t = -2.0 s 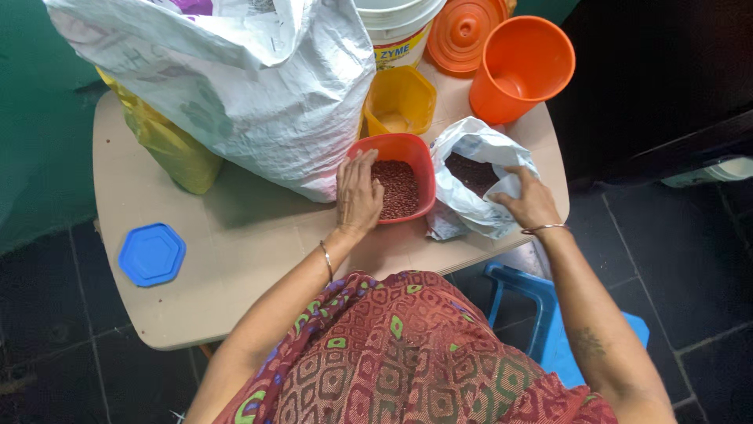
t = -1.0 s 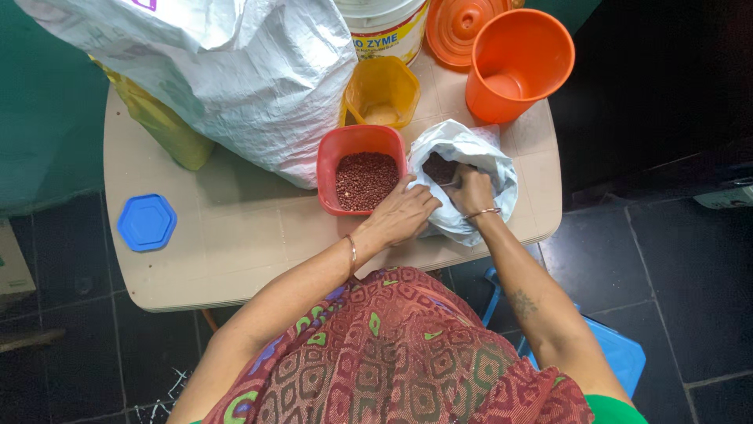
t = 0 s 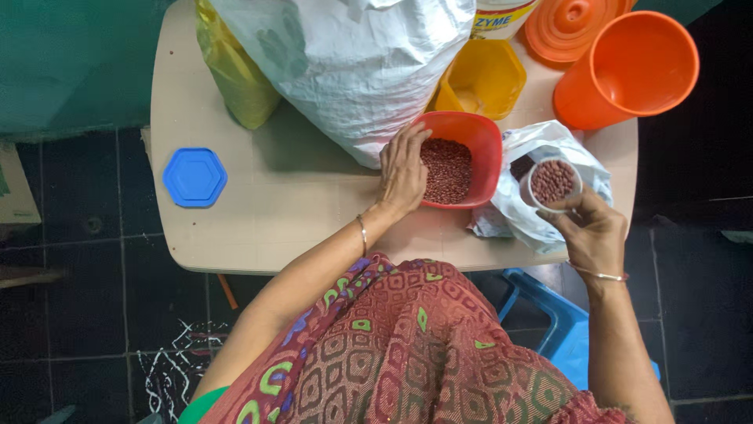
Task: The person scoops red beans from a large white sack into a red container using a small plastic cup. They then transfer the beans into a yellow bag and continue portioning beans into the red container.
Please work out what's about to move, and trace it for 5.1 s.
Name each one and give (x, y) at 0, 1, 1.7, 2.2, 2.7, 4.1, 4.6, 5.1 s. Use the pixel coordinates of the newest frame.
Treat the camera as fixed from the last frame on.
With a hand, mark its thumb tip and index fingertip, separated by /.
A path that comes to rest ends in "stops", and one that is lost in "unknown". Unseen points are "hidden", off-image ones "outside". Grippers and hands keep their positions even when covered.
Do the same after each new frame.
small clear plastic cup: (552, 185) (531, 195) (544, 191) (551, 189) (569, 195) (590, 198) (571, 200) (564, 196)
red square container: (453, 160) (452, 165) (449, 166) (448, 162) (451, 160) (469, 153) stops
left hand: (417, 166)/(425, 131) (420, 169)/(430, 136) (423, 171)/(430, 156) (422, 170)/(427, 151) (422, 161)/(427, 139) (543, 162)/(553, 136) (576, 134)/(567, 132) (602, 107)/(598, 121)
right hand: (541, 216)/(547, 207) (527, 196)/(542, 206) (517, 188)/(528, 173) (534, 209)/(539, 202) (546, 216)/(555, 209) (556, 199)/(578, 193) (534, 201)/(550, 184) (533, 201)/(565, 180)

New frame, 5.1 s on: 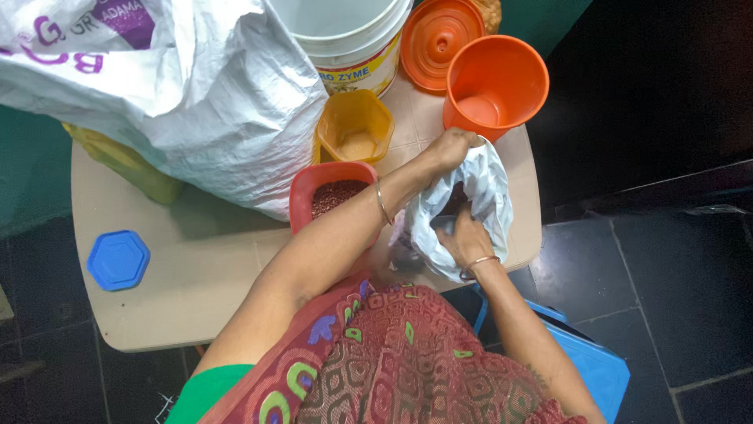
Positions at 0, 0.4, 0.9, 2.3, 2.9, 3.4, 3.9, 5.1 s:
small clear plastic cup: (445, 225) (460, 210) (429, 221) (441, 239) stops
left hand: (478, 132)/(483, 144) (452, 140)/(442, 120) (448, 220)/(401, 182) (416, 194)/(402, 180) (463, 186)/(443, 154) (461, 163)/(447, 172) (404, 172)/(397, 172) (417, 153)/(409, 166)
right hand: (439, 227)/(469, 201) (445, 215)/(473, 205) (447, 213)/(459, 194) (515, 170)/(561, 142) (504, 180)/(532, 169) (499, 203)/(503, 196) (506, 182)/(523, 183) (533, 205)/(517, 201)

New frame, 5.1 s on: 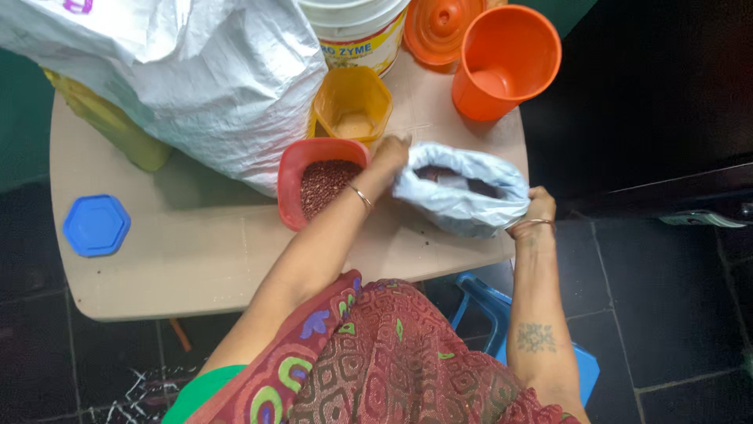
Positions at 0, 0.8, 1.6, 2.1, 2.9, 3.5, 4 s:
small white bag of red beans: (461, 188) (458, 190) (445, 187) (441, 197) (446, 182) (446, 178) (433, 187)
left hand: (414, 132)/(405, 145) (449, 152)/(439, 152) (415, 135)/(406, 127) (448, 150)/(441, 149) (424, 170)/(389, 158) (399, 170)/(413, 176) (418, 193)/(402, 199)
right hand: (528, 188)/(513, 183) (436, 190)/(469, 185) (510, 178)/(515, 192) (474, 196)/(487, 194) (483, 206)/(506, 210) (464, 209)/(454, 206) (451, 178)/(479, 156)

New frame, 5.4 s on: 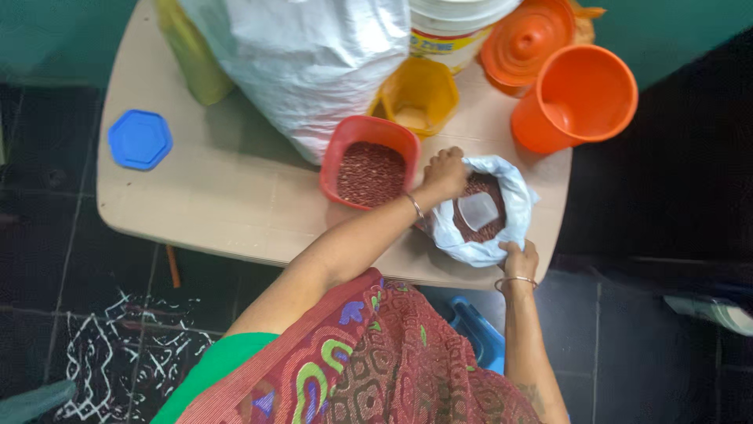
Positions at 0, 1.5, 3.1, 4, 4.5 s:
yellow plastic bag: (194, 57) outside (511, 46) (565, 21) (524, 70)
left hand: (470, 171)/(458, 156) outside outside outside (490, 30)/(475, 36)
right hand: (502, 246)/(511, 237) (160, 38)/(178, 10) outside outside (614, 71)/(621, 67)

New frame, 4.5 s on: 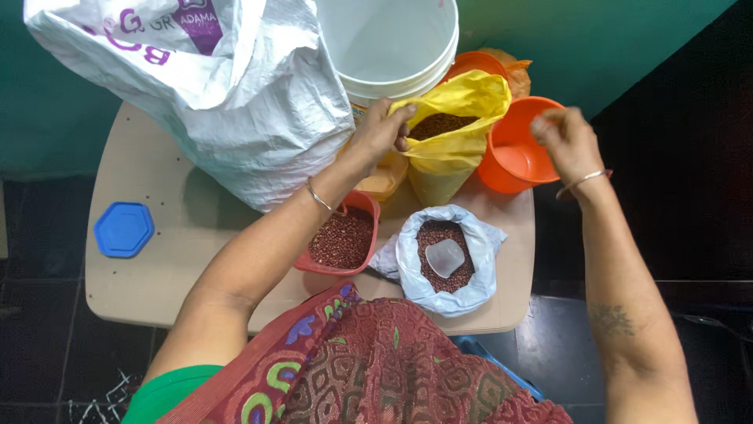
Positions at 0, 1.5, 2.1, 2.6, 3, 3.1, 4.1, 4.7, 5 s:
red square container: (341, 236) (341, 236) (341, 236) (341, 236) (341, 236) (341, 236) (279, 253) (81, 265) (162, 223)
yellow plastic bag: (449, 139) (449, 154) (449, 155) (446, 149) (440, 146) stops
tall orange container: (522, 145) (532, 166) (539, 165) (539, 165) (537, 166) (538, 165) (380, 271) (273, 256) (272, 255)
left hand: (413, 110)/(404, 113) (438, 141)/(450, 128) (437, 113)/(439, 109) (430, 121)/(427, 109) (410, 134)/(402, 115) (392, 142)/(384, 122) (235, 260)/(237, 243) (39, 301)/(48, 272) (127, 250)/(133, 236)
right hand: (532, 130)/(540, 124) (498, 200)/(502, 189) (486, 146)/(491, 128) (491, 146)/(509, 131) (496, 195)/(516, 171) (497, 196)/(510, 180) (361, 332)/(366, 309) (276, 298)/(270, 295) (283, 302)/(279, 297)

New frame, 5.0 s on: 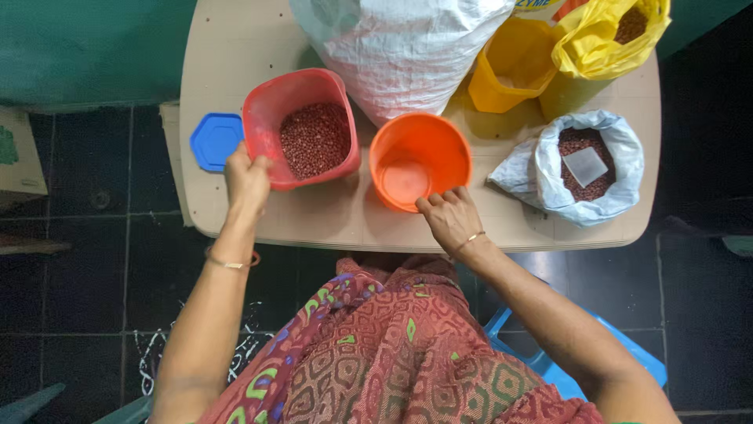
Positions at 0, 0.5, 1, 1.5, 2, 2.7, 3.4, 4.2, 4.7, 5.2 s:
red square container: (300, 130) (300, 122) (323, 116) (323, 116) (323, 116) (323, 116) (323, 116) (323, 116) (310, 123) (327, 130)
tall orange container: (420, 163) (463, 153) (467, 139) stops
round orange lid: outside outside outside outside outside (506, 20) (330, 79) (277, 112) (232, 72) (222, 91)
small knotted orange bag: outside outside outside outside outside (645, 80) (646, 79) (628, 88) stops
left hand: (265, 160)/(268, 145) (281, 140)/(253, 131) (660, 2)/outside outside outside unknown
right hand: (432, 212)/(425, 208) (461, 204)/(458, 201) outside outside outside (644, 83)/(639, 89) (677, 58)/(692, 50) (372, 158)/(371, 128) (346, 167)/(344, 151) (497, 139)/(515, 101)

